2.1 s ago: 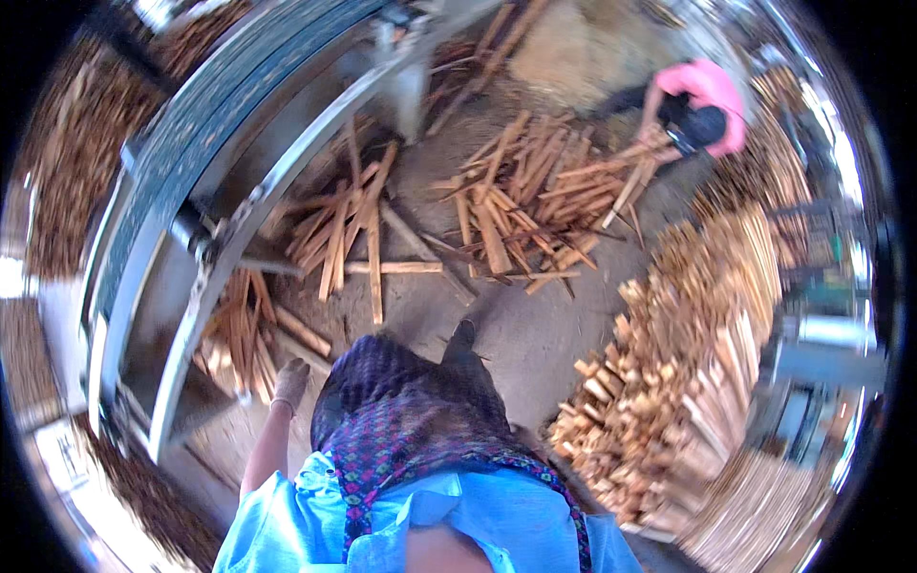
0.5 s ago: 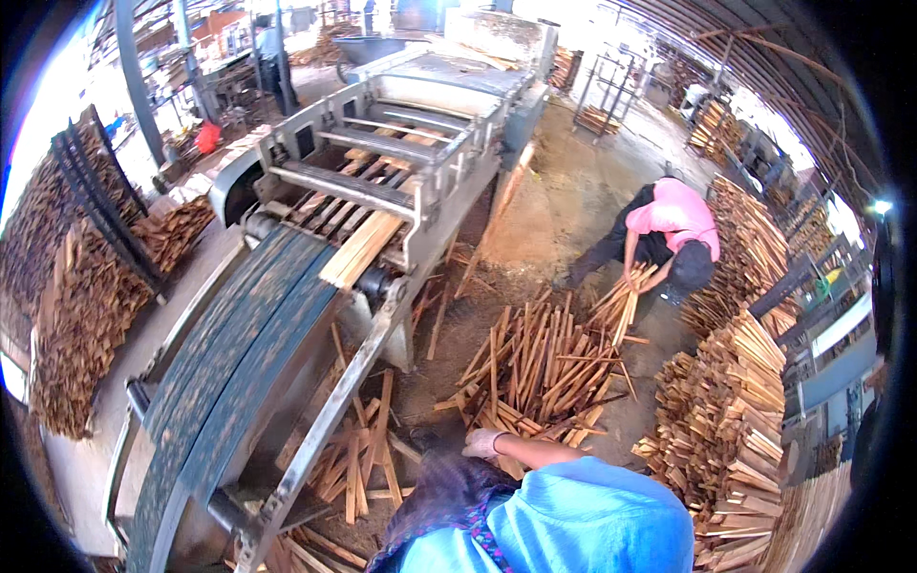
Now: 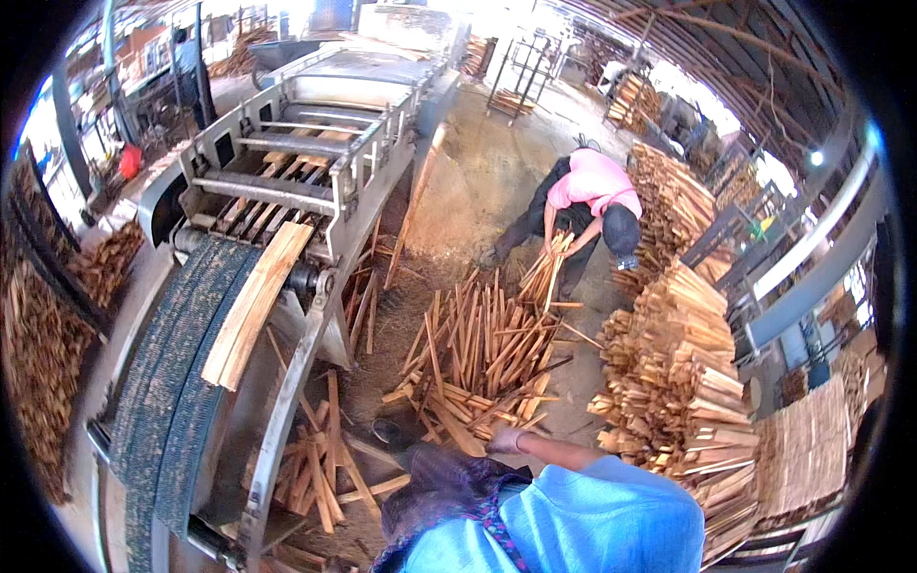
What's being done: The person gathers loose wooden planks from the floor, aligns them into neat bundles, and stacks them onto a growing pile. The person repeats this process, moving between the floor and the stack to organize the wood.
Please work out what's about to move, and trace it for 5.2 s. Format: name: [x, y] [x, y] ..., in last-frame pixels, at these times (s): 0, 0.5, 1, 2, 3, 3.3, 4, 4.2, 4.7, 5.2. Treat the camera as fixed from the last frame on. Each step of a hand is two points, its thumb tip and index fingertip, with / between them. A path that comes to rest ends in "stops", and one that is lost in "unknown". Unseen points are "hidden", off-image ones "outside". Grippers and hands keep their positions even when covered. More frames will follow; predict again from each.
large bundle of wooden planks: [318, 466] [318, 466] [318, 466] [333, 450] [345, 465] [356, 479] [368, 471] stops
thin wooden strip: hidden hidden hidden [314, 450] [314, 450] [314, 450] [338, 407] [340, 401] [341, 400] [346, 406]
left hand: [334, 544]/[334, 538] outside [472, 567]/[471, 569] [434, 490]/[434, 489] [402, 479]/[401, 479] [402, 482]/[404, 481] [403, 489]/[404, 487] [401, 486]/[402, 485] stops
right hand: [487, 450]/[498, 448] [427, 402]/[428, 394] [393, 426]/[386, 412] [351, 420]/[339, 407] [319, 456]/[309, 452] [358, 460]/[348, 456] [353, 400]/[364, 394] [356, 398]/[366, 385] [361, 394]/[369, 383] [372, 395]/[375, 383]

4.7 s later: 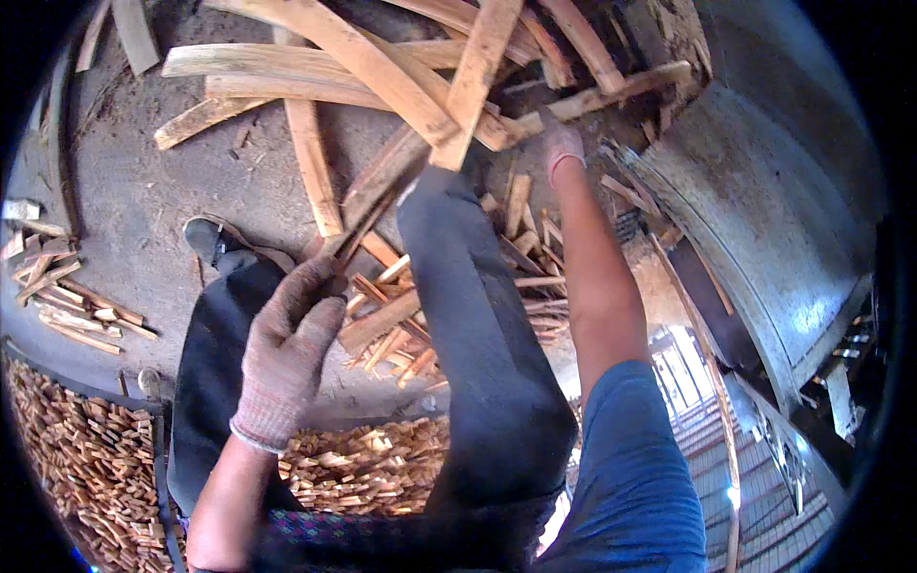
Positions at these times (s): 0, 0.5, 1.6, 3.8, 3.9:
large bundle of wooden planks: [358, 74] [358, 74] [358, 74] [337, 63] [335, 63]
thin wooden strip: [590, 100] [632, 169] hidden hidden hidden
left hand: [338, 301]/[331, 264] [351, 306]/[349, 272] [334, 290]/[332, 259] [273, 95]/[304, 96] [275, 95]/[303, 97]
right hand: [544, 111]/[550, 129] [581, 194]/[588, 197] outside [454, 14]/outside [456, 6]/outside

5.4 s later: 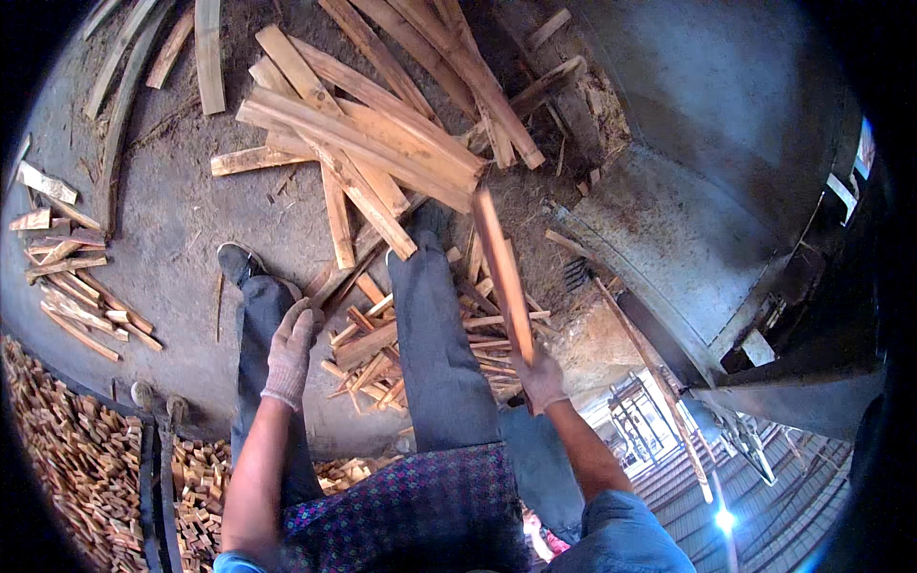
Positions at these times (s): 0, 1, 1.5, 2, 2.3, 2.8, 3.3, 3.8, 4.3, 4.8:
large bundle of wooden planks: [358, 143] [352, 156] [293, 222] [298, 204] [294, 207] [284, 208] stops
reddish knotted plank: [375, 54] [375, 54] [375, 54] [369, 80] [307, 144] [277, 228] hidden hidden hidden hidden
left hand: [306, 313]/[310, 303] [325, 174]/[344, 175] [263, 239]/[282, 231] [273, 230]/[278, 229] [270, 234]/[273, 234] [263, 291]/[260, 280] [212, 407]/[194, 368] [141, 335]/[129, 275] [314, 422]/[293, 367] [315, 313]/[302, 295]
right hand: [513, 352]/[530, 334] [401, 155]/[399, 148] [309, 239]/[328, 229] [396, 107]/[422, 104] [372, 167]/[374, 166] [393, 262]/[390, 243] [420, 559]/[407, 475] outside/[756, 556] [608, 532]/[615, 506] [454, 105]/[486, 83]

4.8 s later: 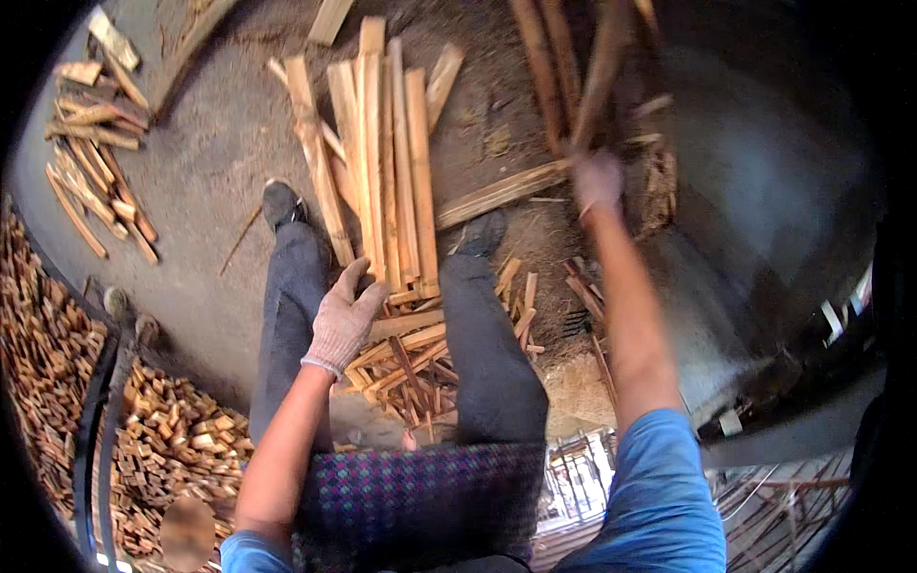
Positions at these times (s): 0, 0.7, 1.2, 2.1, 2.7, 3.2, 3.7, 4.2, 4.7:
large bundle of wooden planks: [378, 165] [377, 178] [349, 195] [328, 196] [347, 184] [342, 186] [361, 185] [363, 188] [274, 280]
pale wooden plank: [602, 72] [366, 212] [335, 257] [322, 233] [324, 224] [334, 218] [349, 204] [342, 202] [288, 339]
pair of bark-edged planks: [547, 69] [547, 69] [547, 69] [539, 102] [381, 170] [379, 160] [375, 156] [365, 162] hidden
left hand: [383, 284]/[366, 262] [320, 184]/[305, 187] [299, 204]/[321, 196] [310, 218]/[319, 212] [296, 191]/[313, 191] [319, 190]/[330, 191] [340, 201]/[352, 198] [336, 197]/[350, 193] [274, 369]/[311, 319]
right hand: [566, 147]/[593, 139] [423, 188]/[442, 185] [386, 159]/[394, 157] [519, 90]/[546, 88] [490, 180]/[501, 187] [522, 158]/[540, 175] [396, 187]/[395, 195] [380, 193]/[389, 202] [346, 370]/[368, 314]

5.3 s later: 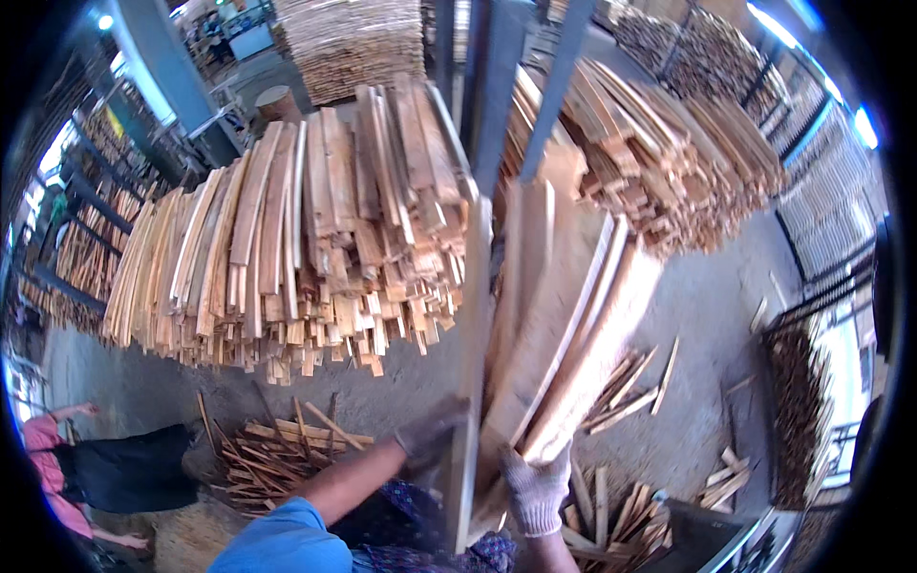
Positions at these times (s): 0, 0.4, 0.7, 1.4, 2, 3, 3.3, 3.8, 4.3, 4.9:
large bundle of wooden planks: [542, 337] [388, 164] [388, 173] [375, 176] [375, 176] hidden hidden hidden hidden hidden
pale wooden plank: [471, 372] [334, 156] hidden hidden hidden hidden hidden hidden hidden hidden
small bundle of pale planks: hidden hidden hidden [582, 534] [582, 534] [582, 534] [582, 534] [574, 537] [577, 500] [600, 490]
left hand: [467, 425]/[474, 409] [332, 133]/[345, 139] [323, 206]/[308, 192] [354, 176]/[345, 161] [378, 169]/[365, 156] [569, 505]/[572, 488] [581, 501]/[599, 495] [568, 521]/[571, 512] [564, 507]/[559, 497] [554, 532]/[557, 520]
right hand: [505, 449]/[556, 424] [340, 138]/[413, 104] [344, 183]/[387, 152] [485, 387]/[498, 386] outside/[488, 563] [570, 566]/outside [578, 545]/[565, 563] [563, 535]/[560, 531] [579, 504]/[573, 501] outside

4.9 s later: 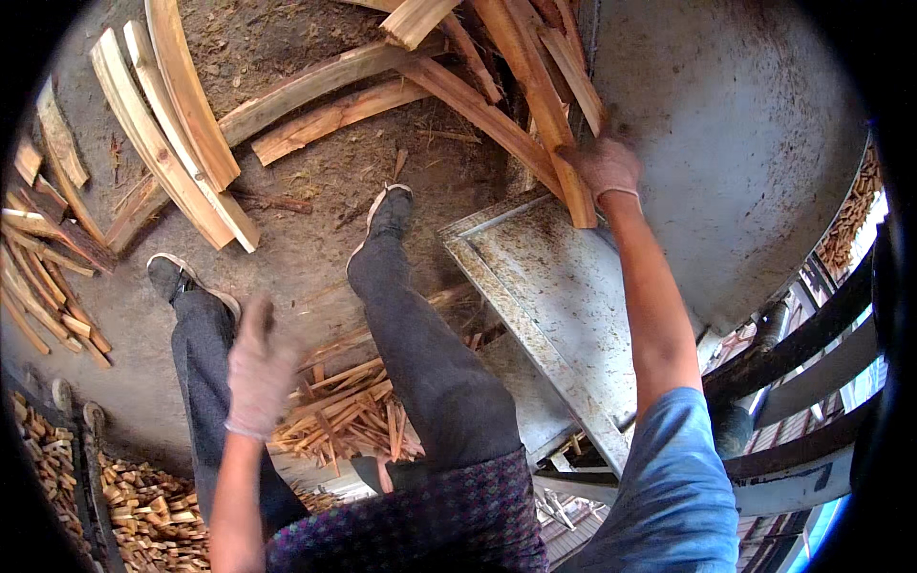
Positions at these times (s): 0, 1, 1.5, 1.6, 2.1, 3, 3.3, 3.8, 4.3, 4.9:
small bundle of pale planks: [175, 136] [196, 201] [152, 180] [152, 146] [175, 128] stops
long narrow wooden stick: hidden hidden hidden hidden [106, 279] [130, 273] [137, 269] [113, 280] [129, 272] [149, 267]
thin curved wooden strip: [580, 89] [359, 90] [165, 161] [212, 149] [660, 183] hidden hidden hidden hidden hidden
wide flat wooden plank: hidden hidden hidden hidden hidden [303, 121] [286, 122] [217, 107] [234, 94] [234, 94]
left hand: [291, 337]/[261, 293] [213, 286]/[196, 254] [162, 277]/[143, 245] [161, 276]/[131, 245] [128, 274]/[115, 263] [151, 268]/[132, 252] [158, 274]/[133, 254] [133, 285]/[113, 267] [160, 280]/[143, 262] [179, 283]/[163, 261]
right hand: [556, 147]/[600, 130] [174, 276]/[199, 234] [148, 153]/[177, 126] [126, 239]/[148, 203] [246, 172]/[289, 101] [250, 203]/[274, 166] [301, 112]/[312, 74] [272, 72]/[308, 28] [381, 61]/[395, 40] [402, 22]/outside

